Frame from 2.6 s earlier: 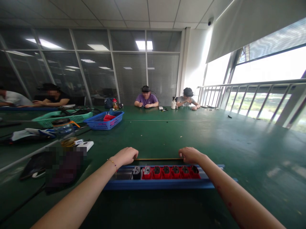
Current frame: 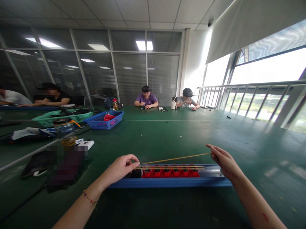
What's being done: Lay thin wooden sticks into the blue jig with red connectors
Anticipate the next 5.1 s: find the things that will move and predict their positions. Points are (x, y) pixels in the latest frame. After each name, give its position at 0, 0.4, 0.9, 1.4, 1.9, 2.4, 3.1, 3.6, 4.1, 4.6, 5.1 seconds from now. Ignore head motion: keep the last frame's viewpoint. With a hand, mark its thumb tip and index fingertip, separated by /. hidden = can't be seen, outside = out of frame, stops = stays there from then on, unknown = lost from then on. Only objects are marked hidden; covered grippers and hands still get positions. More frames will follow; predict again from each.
thin wooden stick: (176, 158) (171, 154) (156, 156) (157, 157) (157, 157) (157, 157) (157, 157) (157, 157) (159, 158) (163, 150) (166, 162)
thin wooden stick: (167, 166) (168, 165) (165, 166) (166, 162) (160, 156) (158, 158) (158, 158) (158, 158) (158, 158) (163, 151) (166, 163)
thin wooden stick: (167, 169) (167, 168) (164, 168) (164, 168) (164, 168) (167, 168) (159, 151) (159, 157) (158, 159) (162, 151) (166, 164)
left hand: (139, 163)/(139, 164) (139, 162)/(138, 163) (135, 165)/(132, 170) (133, 159)/(134, 161) (139, 159)/(138, 160) (140, 164)/(138, 167) (127, 150)/(127, 151) (137, 157)/(137, 159) (132, 160)/(136, 160) (139, 153)/(140, 152) (140, 159)/(137, 163)
right hand: (211, 148)/(206, 145) (198, 149)/(195, 149) (184, 157)/(180, 157) (185, 156)/(180, 156) (180, 161)/(177, 154) (183, 157)/(180, 157) (185, 151)/(180, 151) (180, 159)/(178, 156) (184, 160)/(179, 158) (191, 153)/(187, 152) (193, 163)/(190, 160)

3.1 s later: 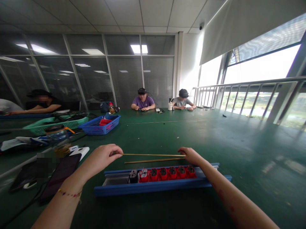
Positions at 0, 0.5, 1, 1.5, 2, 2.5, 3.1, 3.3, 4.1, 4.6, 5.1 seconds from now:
thin wooden stick: (153, 160) (153, 160) (155, 161) (158, 153) (161, 165) (162, 167) (162, 168) (163, 167) (165, 158) (156, 161) (159, 160)
thin wooden stick: (154, 161) (154, 161) (155, 162) (158, 154) (161, 166) (162, 169) (162, 170) (163, 169) (163, 168) (161, 168) (157, 154)
thin wooden stick: (154, 155) (155, 160) (155, 162) (158, 154) (161, 168) (162, 171) stops
left hand: (122, 155)/(122, 155) (134, 161)/(134, 163) (128, 165)/(133, 164) (134, 157)/(136, 156) (135, 164)/(133, 168) (137, 168)/(134, 172) (136, 167)/(135, 171) (136, 168)/(135, 171) (133, 167)/(132, 172) (131, 169)/(130, 173) (128, 155)/(128, 156)
right hand: (182, 152)/(177, 152) (178, 161)/(175, 157) (181, 161)/(176, 160) (188, 154)/(184, 153) (189, 164)/(186, 161) (189, 165)/(187, 165) (192, 166)/(192, 167) (192, 167)/(196, 171) (192, 153)/(195, 158) (189, 158)/(184, 157) (193, 151)/(190, 149)

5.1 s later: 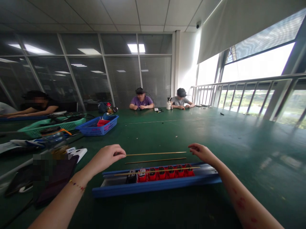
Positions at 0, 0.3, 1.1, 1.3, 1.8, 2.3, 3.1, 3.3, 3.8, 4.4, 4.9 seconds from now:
thin wooden stick: (155, 160) (155, 160) (155, 160) (155, 160) (155, 160) (158, 160) (160, 162) (161, 165) (159, 166) stops
thin wooden stick: (155, 153) (159, 160) (159, 161) (159, 161) (159, 161) (158, 160) (160, 162) (161, 166) stops
thin wooden stick: (157, 170) (157, 170) (171, 158) (168, 156) (159, 162) (158, 161) (160, 164) (161, 167) (158, 169) stops
left hand: (125, 155)/(126, 157) (135, 163)/(134, 164) (133, 163)/(132, 163) (133, 163)/(132, 163) (134, 166)/(132, 164) (131, 164)/(136, 163) (135, 167)/(137, 161) (133, 166)/(134, 171) (131, 167)/(129, 171) stops
right hand: (191, 150)/(188, 148) (196, 162)/(196, 163) (204, 143)/(204, 150) (203, 144)/(203, 151) (188, 160)/(190, 160) (186, 158)/(179, 157) (192, 161)/(189, 159) (193, 166)/(189, 162) (191, 164)/(188, 162) (190, 164)/(189, 165) (189, 162)/(191, 165)

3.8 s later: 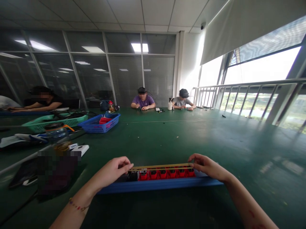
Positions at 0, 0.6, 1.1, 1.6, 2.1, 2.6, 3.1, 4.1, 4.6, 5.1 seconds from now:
thin wooden stick: (161, 165) (161, 166) (161, 166) (162, 165) (174, 156) (159, 158) (156, 158) stops
thin wooden stick: (161, 166) (161, 168) (161, 167) (162, 166) (165, 165) (163, 166) (162, 161) (157, 158) stops
left hand: (133, 165)/(131, 169) (134, 166)/(132, 170) (133, 165)/(132, 170) (134, 165)/(134, 168) (134, 166)/(133, 167) (131, 168)/(130, 173) (130, 160)/(129, 162) (138, 158)/(137, 159) (133, 172)/(136, 171) (128, 166)/(132, 168)
right hand: (192, 164)/(189, 163) (192, 164)/(191, 166) (190, 163)/(192, 166) (192, 161)/(193, 165) (207, 145)/(207, 153) (188, 158)/(187, 158) (184, 157)/(181, 157) stops

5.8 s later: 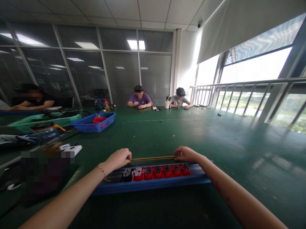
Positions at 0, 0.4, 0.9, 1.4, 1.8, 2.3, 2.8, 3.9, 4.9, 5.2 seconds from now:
thin wooden stick: (151, 158) (153, 158) (155, 153) (157, 162) (156, 166) (153, 167) (154, 167) (164, 159) (148, 157) (150, 156)
thin wooden stick: (152, 159) (153, 159) (155, 153) (158, 163) (157, 167) (156, 168) (156, 168) (159, 167) (156, 166) (150, 153)
thin wooden stick: (153, 157) (153, 159) (155, 153) (158, 164) (157, 168) (156, 169) (156, 169) (157, 169) (153, 170) (153, 170)
left hand: (130, 161)/(130, 162) (127, 161)/(132, 160) (131, 155)/(133, 155) (131, 163)/(131, 165) (132, 165)/(131, 168) (130, 165)/(129, 170) (130, 166)/(129, 168) (129, 165)/(129, 166) (123, 168)/(124, 170) (116, 155)/(117, 155)
right hand: (176, 160)/(175, 156) (179, 159)/(174, 158) (184, 153)/(181, 154) (184, 157)/(184, 161) (183, 163)/(185, 163) (183, 164)/(181, 164) (183, 165)/(181, 164) (201, 145)/(197, 141) (177, 155)/(174, 156) (178, 153)/(174, 152)

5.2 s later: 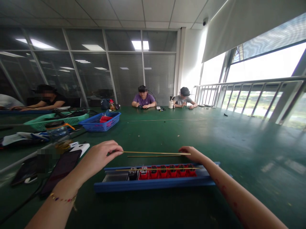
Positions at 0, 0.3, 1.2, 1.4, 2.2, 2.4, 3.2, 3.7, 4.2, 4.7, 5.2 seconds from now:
thin wooden stick: (156, 156) (156, 156) (156, 156) (156, 156) (156, 156) (157, 155) (158, 157) (161, 154) (161, 164) stops
thin wooden stick: (156, 153) (157, 155) (156, 157) (156, 157) (156, 157) (157, 157) (158, 158) (161, 155) (161, 165) (161, 167) (162, 168)
thin wooden stick: (158, 169) (158, 169) (165, 169) (162, 167) (156, 158) (157, 159) (158, 158) (161, 156) (161, 166) (161, 169) (162, 169)
left hand: (123, 153)/(124, 154) (131, 154)/(130, 156) (130, 171)/(132, 172) (127, 166)/(129, 169) (131, 159)/(132, 161) (135, 158)/(135, 160) (132, 158)/(135, 159) (136, 159)/(139, 157) (135, 160)/(135, 164) (135, 164)/(137, 166) (136, 163)/(137, 170)
right hand: (183, 153)/(179, 152) (181, 148)/(183, 153) (183, 155)/(182, 155) (183, 155)/(182, 155) (178, 156)/(180, 155) (178, 157)/(179, 155) (184, 158)/(181, 157) (191, 153)/(188, 152) (188, 158)/(187, 162) (187, 164)/(188, 164) (188, 164)/(186, 166)

